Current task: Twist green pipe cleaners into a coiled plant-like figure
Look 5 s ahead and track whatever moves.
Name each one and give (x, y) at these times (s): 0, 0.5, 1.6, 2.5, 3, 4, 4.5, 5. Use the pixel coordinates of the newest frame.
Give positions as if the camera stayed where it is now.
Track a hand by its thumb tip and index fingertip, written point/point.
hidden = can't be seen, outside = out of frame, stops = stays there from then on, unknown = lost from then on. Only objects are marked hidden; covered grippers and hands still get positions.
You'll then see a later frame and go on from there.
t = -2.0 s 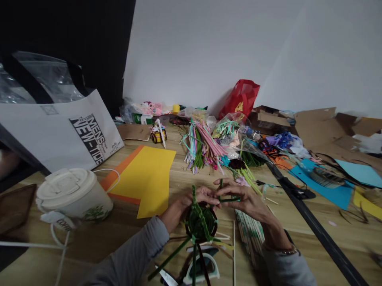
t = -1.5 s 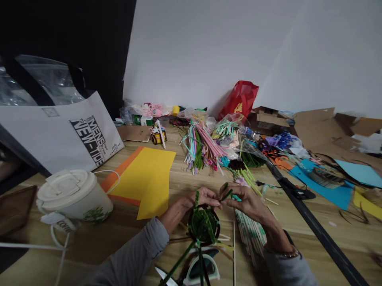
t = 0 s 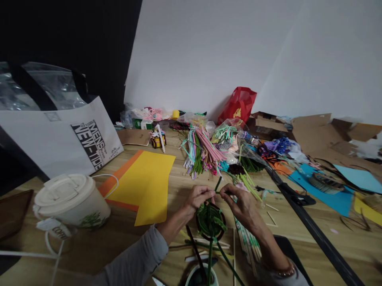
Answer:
coiled green pipe cleaner figure: (211, 222) (202, 227) (206, 229) (202, 224) (197, 228) (206, 230) (224, 224) hidden
left hand: (217, 193)/(216, 200) (220, 197)/(219, 207) (221, 205)/(218, 207) (218, 197)/(215, 202) (220, 205)/(221, 210) (222, 209)/(219, 210) (222, 216)/(222, 206) unknown
right hand: (222, 194)/(221, 198) (225, 198)/(225, 177) (222, 201)/(224, 206) (226, 194)/(222, 182) (223, 207)/(217, 194) (224, 201)/(225, 206) (228, 188)/(230, 192) (233, 184)/(230, 177)

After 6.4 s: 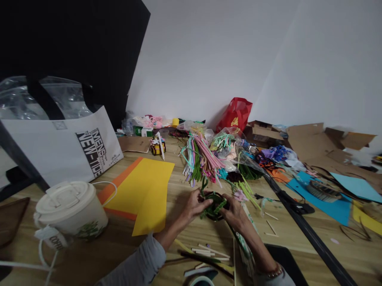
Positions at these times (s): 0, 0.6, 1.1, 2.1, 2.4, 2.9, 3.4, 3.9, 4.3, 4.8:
coiled green pipe cleaner figure: (214, 206) (215, 205) (216, 204) (217, 206) (218, 207) (216, 211) (208, 197) (208, 196) (218, 201) (214, 215)
left hand: (213, 201)/(211, 194) (206, 189)/(206, 190) (205, 188)/(207, 190) (208, 195)/(205, 195) (211, 199)/(213, 194) (213, 207)/(218, 196) (207, 199)/(208, 188) (206, 196)/(205, 184) (215, 219)/(216, 188) (213, 204)/(214, 197)
right hand: (218, 207)/(220, 208) (216, 206)/(216, 209) (217, 206)/(218, 207) (221, 207)/(224, 214) (221, 208)/(222, 212) (219, 212)/(219, 214) (237, 189)/(233, 188) (222, 202)/(218, 192) (227, 196)/(226, 197) (221, 205)/(219, 204)

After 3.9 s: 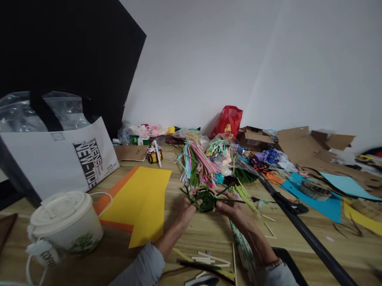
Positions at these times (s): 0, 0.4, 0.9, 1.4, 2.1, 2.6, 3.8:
coiled green pipe cleaner figure: (205, 200) (215, 205) (212, 219) (205, 220) (205, 223) (204, 222) (203, 220)
left hand: (203, 200)/(203, 189) (213, 222)/(213, 191) (210, 207)/(212, 201) (211, 209)/(210, 207) (213, 213)/(212, 209) (213, 212)/(211, 209) (211, 211)/(207, 209)
right hand: (219, 205)/(215, 195) (224, 199)/(223, 200) (218, 208)/(217, 208) (214, 209)/(213, 204) (215, 207)/(214, 209) (216, 207)/(214, 210) (213, 209)/(211, 211)

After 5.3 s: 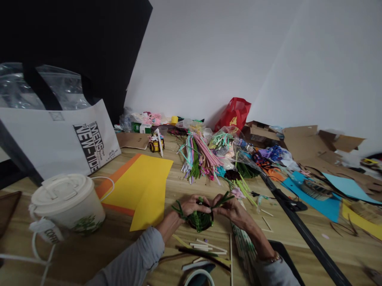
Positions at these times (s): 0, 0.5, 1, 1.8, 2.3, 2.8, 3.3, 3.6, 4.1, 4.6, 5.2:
right hand: (214, 210)/(214, 211) (215, 215)/(214, 214) (213, 208)/(214, 210) (213, 201)/(215, 206) (212, 200)/(215, 206) (212, 199)/(210, 201) (212, 200)/(208, 201) (212, 201)/(204, 196) (212, 203)/(207, 206) (212, 200)/(214, 206) (214, 201)/(206, 195)

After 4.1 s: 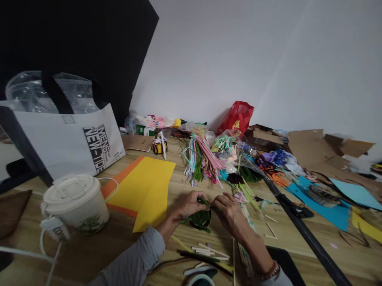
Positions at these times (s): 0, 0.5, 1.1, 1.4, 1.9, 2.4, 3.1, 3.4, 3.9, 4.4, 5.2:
left hand: (210, 210)/(208, 205) (210, 208)/(216, 211) (213, 208)/(210, 204) (211, 212)/(211, 207) (211, 213)/(210, 207) (210, 207)/(209, 203) (212, 202)/(211, 200) (211, 205)/(210, 202) (211, 212)/(211, 207) stops
right hand: (214, 207)/(210, 209) (214, 203)/(216, 209) (217, 204)/(209, 198) (215, 208)/(210, 209) (213, 211)/(209, 210) (215, 204)/(214, 208) (224, 196)/(221, 189) (218, 204)/(210, 197) (214, 207)/(211, 209) stops

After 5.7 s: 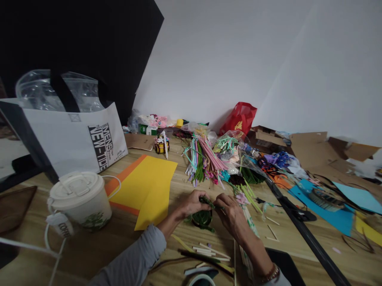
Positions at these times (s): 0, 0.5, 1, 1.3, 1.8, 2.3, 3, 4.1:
left hand: (211, 210)/(211, 204) (212, 205)/(214, 203) (214, 203)/(215, 201) (215, 202)/(211, 201) (214, 208)/(212, 204) (212, 206)/(212, 202) (209, 206)/(214, 206) (217, 206)/(215, 206)
right hand: (215, 206)/(212, 207) (216, 202)/(219, 209) (218, 198)/(221, 208) (223, 202)/(220, 189) (216, 208)/(211, 205) (218, 206)/(213, 206) unknown

